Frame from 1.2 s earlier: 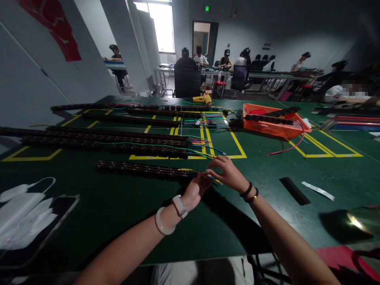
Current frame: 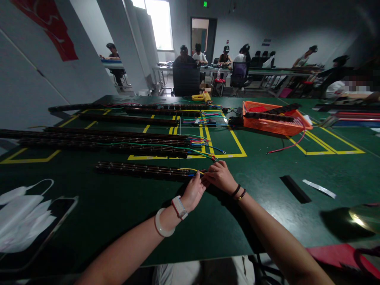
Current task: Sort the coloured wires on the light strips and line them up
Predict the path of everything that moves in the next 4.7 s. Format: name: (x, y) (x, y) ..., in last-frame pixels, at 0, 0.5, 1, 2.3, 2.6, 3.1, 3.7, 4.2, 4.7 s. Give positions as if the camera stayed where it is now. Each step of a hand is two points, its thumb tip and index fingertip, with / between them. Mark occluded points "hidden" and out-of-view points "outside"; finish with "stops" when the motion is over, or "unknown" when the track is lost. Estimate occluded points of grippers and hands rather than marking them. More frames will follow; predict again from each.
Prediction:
right hand: (205, 176)/(205, 176) (207, 182)/(203, 174) (211, 175)/(209, 172) (213, 175)/(220, 152) (213, 175)/(210, 162) (211, 178)/(215, 178) (211, 178)/(214, 178) (209, 172)/(210, 171) (209, 178)/(210, 176)

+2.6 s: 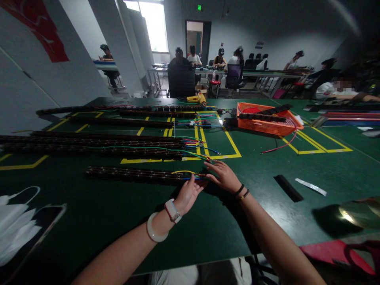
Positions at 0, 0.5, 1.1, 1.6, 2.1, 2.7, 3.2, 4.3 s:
short black light strip bundle with coloured wires: (136, 174) (136, 174) (136, 175) (136, 174) (137, 175) (136, 174) (136, 174) (139, 167)
left hand: (195, 174)/(202, 176) (194, 174)/(203, 174) (197, 178)/(201, 182) (196, 178)/(202, 182) (196, 178)/(202, 182) (197, 178)/(203, 182) (211, 191)/(212, 201) (130, 167)/(110, 163)
right hand: (207, 177)/(204, 163) (206, 180)/(210, 180) (205, 180)/(209, 180) (204, 174)/(205, 173) (204, 180)/(205, 178) (209, 190)/(217, 193) (209, 185)/(217, 190) (176, 172)/(180, 164)

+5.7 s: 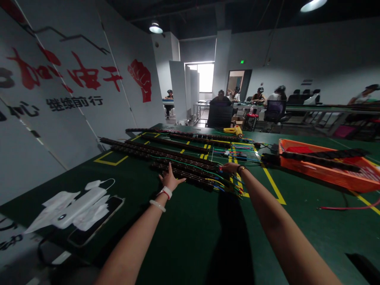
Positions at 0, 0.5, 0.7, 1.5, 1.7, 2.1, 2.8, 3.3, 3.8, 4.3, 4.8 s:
long black light strip bundle with white zip tie: (176, 145) (176, 145) (179, 145) (168, 157) (164, 157) (149, 168) (146, 184) (148, 185) (147, 186) (147, 181) (148, 178)
left hand: (185, 178)/(169, 164) (186, 176)/(170, 162) (186, 176)/(170, 163) (168, 156)/(174, 156) (168, 154)/(173, 155) (156, 170)/(163, 170) (160, 196)/(164, 190) outside outside (232, 223)/(242, 251) (226, 218)/(231, 222)
right hand: (221, 165)/(224, 164) (222, 159)/(224, 156) (223, 154)/(225, 150) (217, 182)/(214, 181) (223, 184)/(220, 183) (218, 209)/(217, 207) (219, 224)/(221, 222) (223, 230)/(225, 231) (222, 228)/(224, 229) (224, 226)/(225, 226) (225, 224)/(222, 219)

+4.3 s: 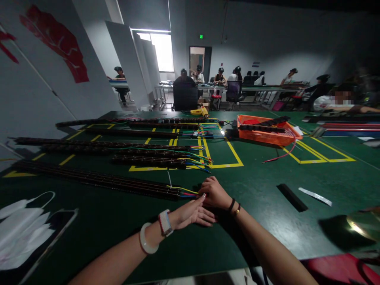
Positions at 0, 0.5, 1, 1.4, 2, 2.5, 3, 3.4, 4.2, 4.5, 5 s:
left hand: (203, 193)/(214, 211) (199, 191)/(203, 192) (197, 190)/(202, 192) (196, 191)/(204, 193) (196, 190)/(204, 193) (196, 189)/(203, 193) (196, 190)/(203, 195) (195, 189)/(203, 196) (197, 191)/(203, 194) (195, 192)/(202, 198) (195, 191)/(206, 198)
right hand: (198, 198)/(199, 197) (199, 196)/(196, 193) (203, 198)/(198, 193) (210, 204)/(215, 203) (210, 203)/(212, 204) (211, 199)/(210, 198) (211, 185)/(214, 187) (210, 185)/(212, 185) (210, 193)/(215, 198) (209, 192)/(214, 197) (216, 210)/(225, 221)

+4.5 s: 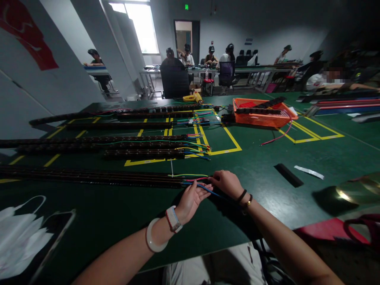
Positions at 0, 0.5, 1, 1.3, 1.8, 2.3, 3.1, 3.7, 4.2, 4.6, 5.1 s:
left hand: (196, 180)/(204, 185) (197, 179)/(208, 184) (208, 186)/(215, 197) (214, 192)/(217, 209) (215, 194)/(216, 213) (214, 193)/(215, 212) (202, 186)/(210, 188) (197, 179)/(198, 182) (195, 178)/(207, 181) (195, 177)/(206, 181) (198, 179)/(205, 183)
right hand: (210, 179)/(215, 182) (219, 195)/(227, 203) (220, 190)/(227, 196) (218, 196)/(226, 202) (225, 190)/(228, 187) (199, 188)/(200, 180) (199, 183)/(201, 182) (198, 189)/(197, 186) (218, 191)/(223, 195) (211, 199)/(213, 203) (212, 170)/(217, 171)

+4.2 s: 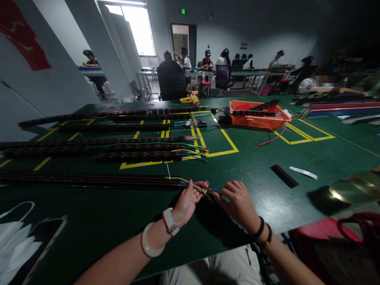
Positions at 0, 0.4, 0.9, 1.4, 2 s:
right hand: (216, 193)/(221, 197) (209, 201)/(211, 205) (210, 172)/(215, 172) (210, 185)/(217, 185) (209, 184)/(215, 187)

